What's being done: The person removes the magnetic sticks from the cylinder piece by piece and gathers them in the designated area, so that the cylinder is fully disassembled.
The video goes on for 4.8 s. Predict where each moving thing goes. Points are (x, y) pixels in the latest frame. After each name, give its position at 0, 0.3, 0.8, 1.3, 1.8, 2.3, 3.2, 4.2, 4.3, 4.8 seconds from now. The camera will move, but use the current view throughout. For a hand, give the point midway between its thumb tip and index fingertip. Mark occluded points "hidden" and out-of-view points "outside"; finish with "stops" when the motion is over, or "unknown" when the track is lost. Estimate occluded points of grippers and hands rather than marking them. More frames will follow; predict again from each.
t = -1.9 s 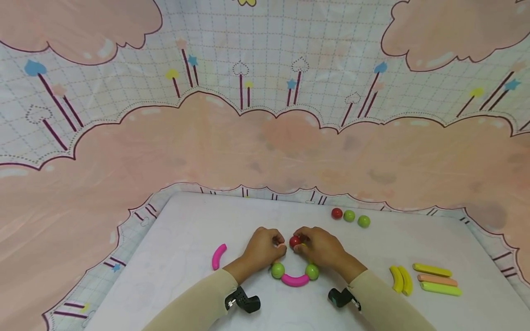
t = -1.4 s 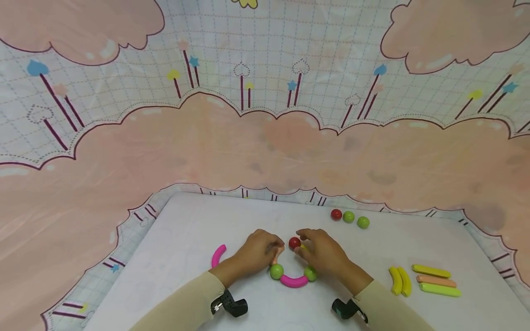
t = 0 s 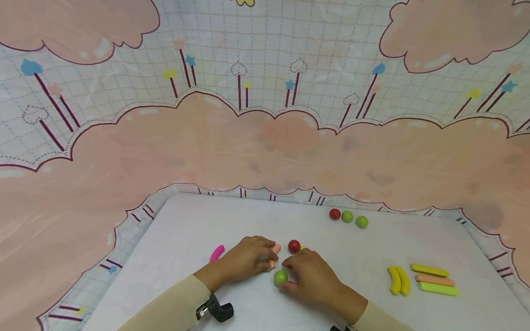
peach curved magnetic stick: (274, 253) (270, 260) (269, 261) (252, 258) (227, 254) (206, 254) stops
red magnetic ball: (294, 246) (294, 247) (294, 246) (294, 246) (293, 246) (292, 246) (290, 249) (286, 256) stops
green magnetic ball: (281, 278) (281, 278) (280, 279) (280, 279) (280, 278) (280, 279) (285, 286) (297, 295) stops
pink curved magnetic stick: hidden (299, 287) (299, 287) (299, 287) (298, 287) (297, 287) (303, 289) (312, 292) stops
left hand: (269, 263) (268, 262) (268, 260) (250, 256) (225, 255) (206, 255) (207, 256) (278, 255) stops
right hand: (276, 276) (296, 260) (320, 257) (317, 262) (303, 271) (304, 271) (305, 268) (300, 267) stops

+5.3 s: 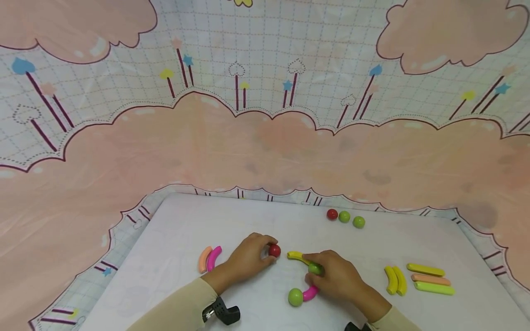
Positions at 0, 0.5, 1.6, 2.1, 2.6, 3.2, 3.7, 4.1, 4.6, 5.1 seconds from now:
red magnetic ball: (274, 250) (268, 238) (252, 211) stops
yellow curved magnetic stick: (298, 257) (298, 256) (298, 256) (298, 257) (298, 256) (299, 257) (294, 260) (292, 261) (286, 269) (285, 272)
green magnetic ball: (316, 268) (315, 269) (315, 269) (315, 270) (315, 270) (315, 268) (310, 265) (307, 264) (304, 265) (303, 266)
green magnetic ball: (296, 297) (295, 298) (295, 298) (295, 298) (296, 298) (295, 298) (301, 301) (303, 302) (315, 302) (317, 302)
pink curved magnetic stick: (311, 293) (310, 293) (310, 293) (310, 294) (311, 293) (312, 291) (313, 287) (313, 288) (317, 286) (317, 285)
left hand: (271, 250) (265, 237) (248, 210) (243, 209) (242, 209) (264, 223) (288, 260) (284, 265) (283, 273) (283, 273)

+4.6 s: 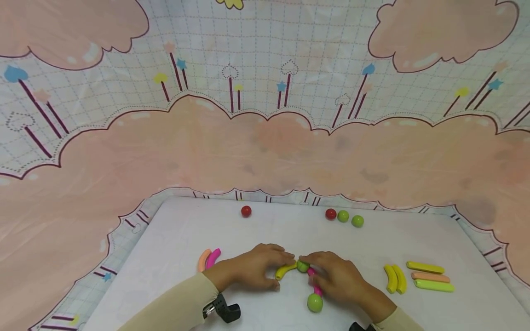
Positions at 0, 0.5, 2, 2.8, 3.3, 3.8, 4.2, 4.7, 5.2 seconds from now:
yellow curved magnetic stick: (285, 269) (284, 273) (275, 278) (265, 275) (244, 268) (222, 261) (205, 260) (195, 261) (195, 262)
left hand: (282, 274) (282, 274) (273, 285) (263, 275) (242, 267) (221, 261) (204, 258) (194, 260) (195, 263)

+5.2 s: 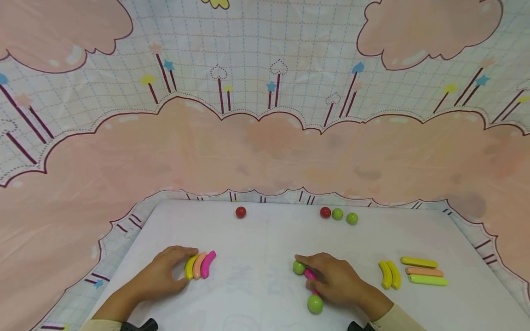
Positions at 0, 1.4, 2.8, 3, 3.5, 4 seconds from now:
green magnetic ball: (298, 268) (297, 263) (295, 262) (294, 262) (280, 242) (263, 227)
left hand: (190, 266) (285, 264) (292, 263) (291, 262) (276, 243) (260, 227)
right hand: (296, 269) (301, 280) stops

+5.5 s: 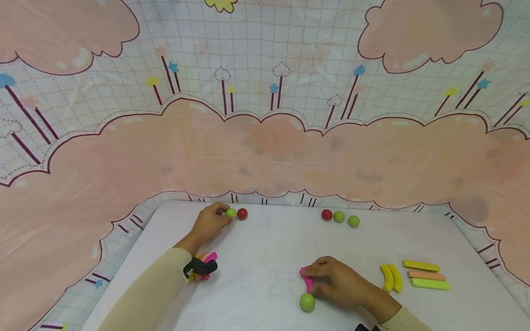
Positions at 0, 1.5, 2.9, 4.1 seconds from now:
left hand: (226, 213) (224, 209) (295, 307) (300, 303)

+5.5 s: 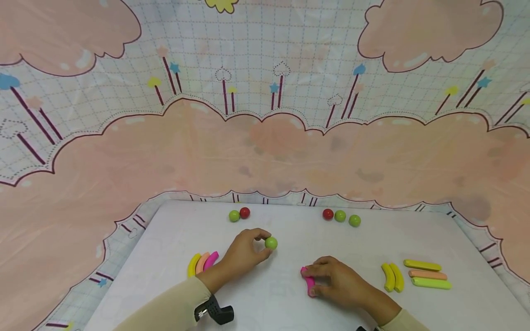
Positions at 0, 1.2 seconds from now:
green magnetic ball: (272, 243) (262, 220)
left hand: (267, 244) (256, 220)

